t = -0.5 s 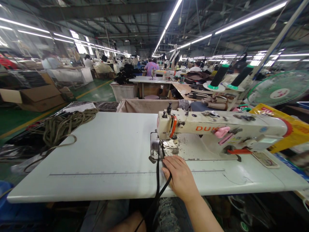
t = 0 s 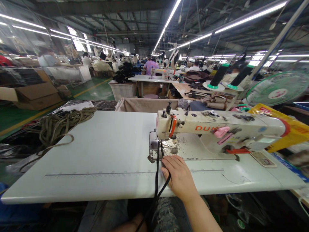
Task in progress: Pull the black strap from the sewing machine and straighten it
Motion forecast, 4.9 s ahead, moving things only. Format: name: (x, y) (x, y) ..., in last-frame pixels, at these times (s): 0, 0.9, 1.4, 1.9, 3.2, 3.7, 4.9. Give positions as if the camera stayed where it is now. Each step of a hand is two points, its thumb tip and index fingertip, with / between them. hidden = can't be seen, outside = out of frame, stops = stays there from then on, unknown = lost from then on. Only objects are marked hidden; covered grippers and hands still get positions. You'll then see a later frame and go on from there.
black strap: (163, 185) (161, 200) (158, 213) (153, 223) (147, 218) (154, 215) (186, 211)
right hand: (163, 166)/(160, 161) (164, 169)/(160, 164) (164, 171)/(161, 168) (165, 170)/(162, 170) (147, 223)/(144, 214) (149, 228)/(148, 223) outside

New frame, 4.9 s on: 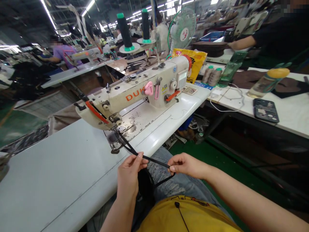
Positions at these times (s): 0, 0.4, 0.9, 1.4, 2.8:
right hand: (168, 170)/(169, 172) (168, 171)/(169, 171) (171, 173)/(172, 173) (173, 175)/(173, 173) (175, 178)/(175, 176)

